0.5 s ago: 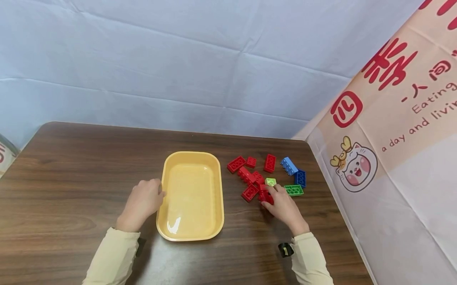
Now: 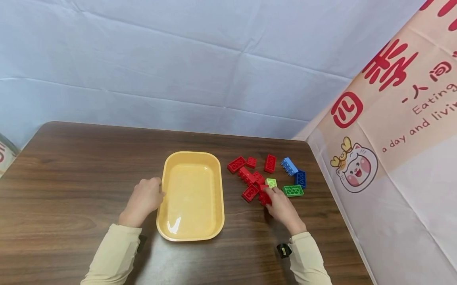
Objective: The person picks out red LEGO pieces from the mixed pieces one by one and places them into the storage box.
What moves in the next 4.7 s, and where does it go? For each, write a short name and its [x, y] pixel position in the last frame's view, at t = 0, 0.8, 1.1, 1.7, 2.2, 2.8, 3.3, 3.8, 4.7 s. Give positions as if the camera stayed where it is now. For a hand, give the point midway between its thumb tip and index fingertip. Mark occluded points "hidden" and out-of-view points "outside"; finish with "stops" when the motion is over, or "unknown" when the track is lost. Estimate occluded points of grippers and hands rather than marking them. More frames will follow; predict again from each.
red rectangular LEGO brick: [265, 198] [265, 198] [266, 196] [272, 181] [269, 180] [245, 178] [213, 190] [206, 196] [200, 205]
right hand: [270, 198] [270, 198] [271, 195] [275, 182] [272, 180] [248, 179] [221, 190] [216, 193] [224, 190]

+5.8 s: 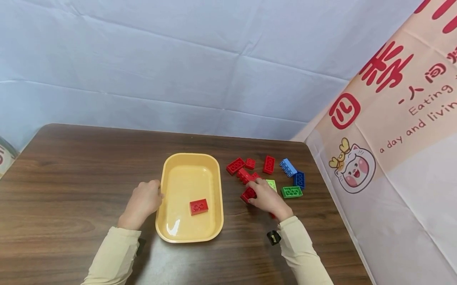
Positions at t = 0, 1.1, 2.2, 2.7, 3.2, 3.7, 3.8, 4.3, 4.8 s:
red rectangular LEGO brick: [248, 195] [247, 195] [248, 197] [254, 191] [261, 183] [259, 183] [257, 185] [233, 189] [215, 193]
right hand: [252, 194] [250, 196] [251, 198] [256, 192] [261, 184] [260, 185] [258, 185] [235, 190] [217, 196]

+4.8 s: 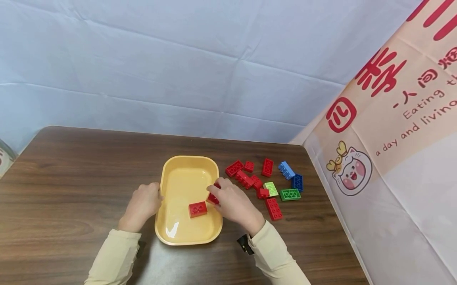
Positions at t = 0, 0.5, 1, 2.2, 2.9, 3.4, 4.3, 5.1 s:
red rectangular LEGO brick: [214, 196] [209, 201] [204, 203] stops
right hand: [216, 198] [213, 199] [216, 198] [249, 197] [271, 208] stops

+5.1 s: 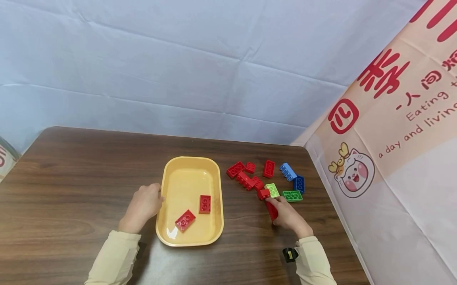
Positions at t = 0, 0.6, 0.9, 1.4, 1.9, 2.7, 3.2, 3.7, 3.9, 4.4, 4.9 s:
long red LEGO brick: [272, 210] [272, 210] [272, 206] [269, 190] [270, 178] [266, 177] [254, 179] [232, 184] [222, 186] [214, 189] [212, 192]
right hand: [274, 212] [275, 210] [275, 205] [271, 190] [272, 178] [267, 178] [256, 179] [232, 185] [222, 188] [214, 191] [213, 195]

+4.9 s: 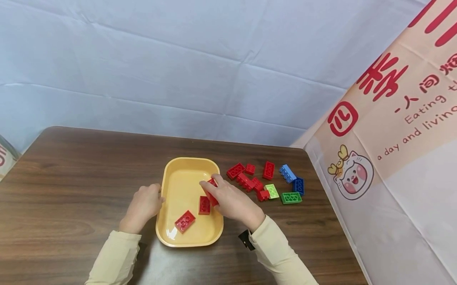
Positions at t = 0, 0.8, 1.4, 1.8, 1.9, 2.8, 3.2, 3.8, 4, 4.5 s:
long red LEGO brick: [212, 193] [189, 180] stops
right hand: [214, 196] [216, 195] [222, 194] [242, 188] [247, 187] [266, 189] [266, 193] [265, 197] [264, 198] [263, 201]

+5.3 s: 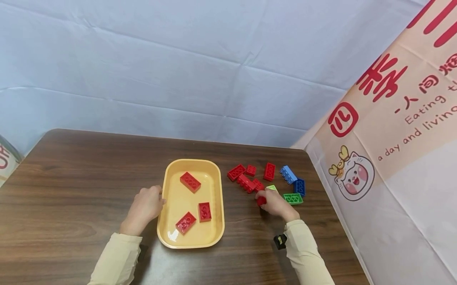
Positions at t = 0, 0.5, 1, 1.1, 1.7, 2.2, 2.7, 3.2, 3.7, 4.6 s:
small square red LEGO brick: [261, 201] [264, 196] [269, 186] [271, 185] [274, 182] [269, 182] [254, 181] [227, 184] [217, 191] [212, 201]
right hand: [264, 202] [266, 198] [271, 189] [272, 187] [274, 184] [270, 184] [256, 184] [230, 187] [219, 193] [221, 195]

